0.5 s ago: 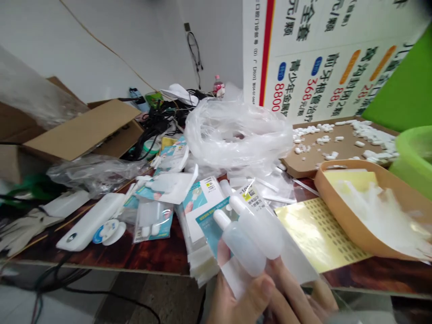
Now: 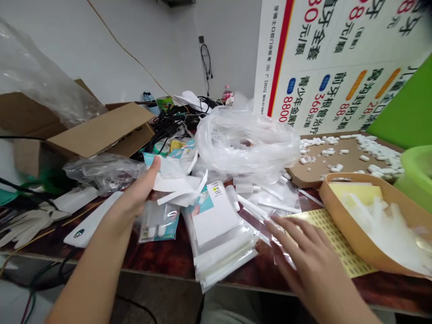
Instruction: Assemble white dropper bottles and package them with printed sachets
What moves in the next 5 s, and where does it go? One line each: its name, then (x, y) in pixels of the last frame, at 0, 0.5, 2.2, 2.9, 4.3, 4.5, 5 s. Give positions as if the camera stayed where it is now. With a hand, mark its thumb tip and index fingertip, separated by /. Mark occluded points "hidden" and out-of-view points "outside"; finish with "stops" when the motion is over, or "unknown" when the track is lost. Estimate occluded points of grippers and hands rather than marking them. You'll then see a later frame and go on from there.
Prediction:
printed sachet with teal card: (172, 178) (176, 187) stops
printed sachet with teal card: (213, 212) (213, 212) (213, 212) (213, 212) (214, 217) (214, 226) (214, 205)
pair of white dropper bottles: (172, 176) (171, 185) (171, 185) (171, 185) hidden hidden hidden
pair of white dropper bottles: hidden (234, 189) (283, 178) (299, 257) (276, 270) (297, 260) (289, 288)
left hand: (161, 165)/(174, 182) (139, 196)/(139, 199) (250, 253)/(256, 256) (296, 262)/(297, 243) (199, 226)/(189, 232) (201, 233)/(188, 241) (211, 219)/(211, 207)
right hand: (280, 251)/(264, 232) (233, 193)/(240, 182) (277, 179)/(281, 175) (308, 275)/(311, 256) (291, 290)/(290, 297) (299, 282)/(304, 278) (295, 313)/outside

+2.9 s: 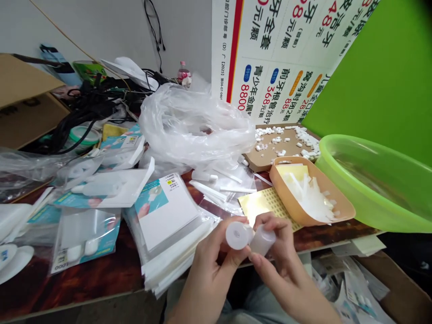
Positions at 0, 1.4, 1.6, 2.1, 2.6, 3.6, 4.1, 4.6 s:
printed sachet with teal card: (165, 211) (166, 216) (166, 227) (159, 204) (129, 245) hidden (128, 213) (183, 197)
pair of white dropper bottles: (250, 238) (231, 254) (249, 239) (242, 267) (241, 228) (184, 223) (220, 249) (275, 237)
left hand: (247, 243)/(249, 225) (147, 230)/(133, 241) (148, 239)/(130, 253) (156, 222)/(158, 207) (140, 259)/(142, 266) unknown
right hand: (257, 250)/(259, 234) (244, 268)/(241, 276) (252, 257)/(254, 253) (247, 286)/(243, 303) (246, 246)/(246, 240) (208, 211)/(183, 226) (233, 274)/(219, 267) (286, 256)/(263, 270)

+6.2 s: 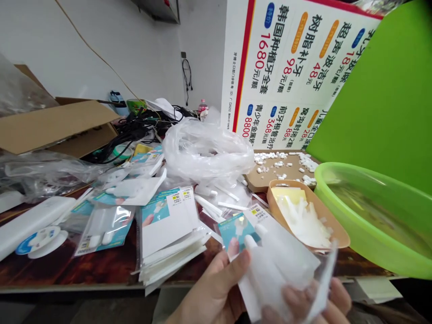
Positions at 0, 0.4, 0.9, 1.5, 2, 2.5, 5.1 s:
printed sachet with teal card: hidden (230, 235) (211, 234) (193, 239) (207, 244) (207, 248) hidden
pair of white dropper bottles: hidden (236, 230) (199, 224) (176, 221) (185, 224) (188, 232) hidden

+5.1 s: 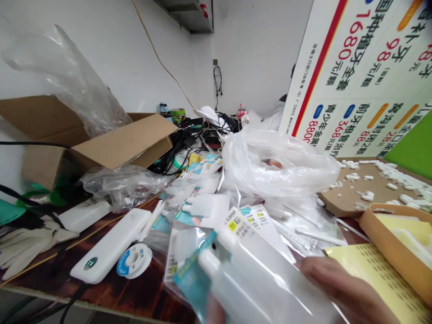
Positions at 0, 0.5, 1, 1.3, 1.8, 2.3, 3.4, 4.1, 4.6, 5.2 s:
pair of white dropper bottles: hidden hidden hidden (336, 225) (344, 226) (348, 229) (358, 220) (336, 222) (358, 216) (353, 219)
large translucent plastic bag: (278, 169) (278, 169) (278, 169) (263, 153) (244, 151) (264, 143) (271, 152) stops

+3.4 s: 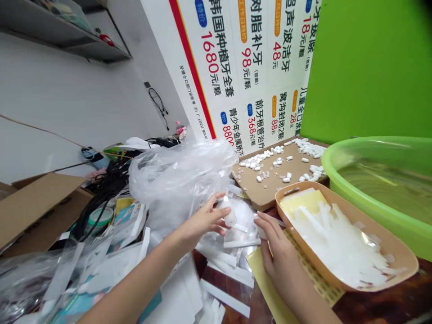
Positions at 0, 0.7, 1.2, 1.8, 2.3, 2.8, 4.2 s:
pair of white dropper bottles: (261, 227) (243, 239) (253, 227) (251, 232) (258, 230) (247, 237) outside
left hand: (232, 207)/(226, 196) (245, 227)/(244, 225) (218, 217)/(215, 223) (220, 228)/(220, 218) (206, 250)/(211, 218) outside outside
right hand: (267, 238)/(253, 223) (248, 254)/(238, 234) (256, 243)/(254, 233) (255, 246)/(252, 234) (263, 238)/(266, 227) (246, 254)/(251, 241) outside

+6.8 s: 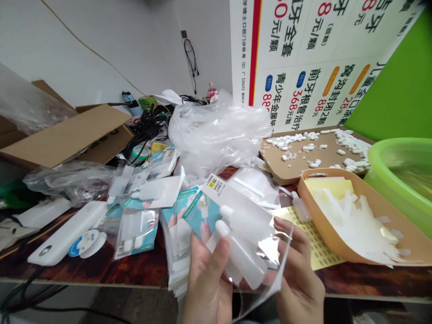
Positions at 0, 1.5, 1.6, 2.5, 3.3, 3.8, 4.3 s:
printed sachet with teal card: (236, 234) (156, 172) stops
printed sachet with teal card: (179, 221) (179, 221) (179, 221) (179, 221) (179, 221) (188, 225) (194, 228)
pair of white dropper bottles: (243, 243) (155, 174) stops
pair of white dropper bottles: (300, 207) (287, 209) (283, 210) (297, 206) (282, 218) (273, 221) (270, 241)
right hand: (269, 266)/(266, 249) (285, 216)/(290, 206) (284, 216)/(286, 207) (295, 215)/(294, 202) (281, 234)/(283, 219) (273, 236)/(276, 221) (275, 254)/(275, 239)

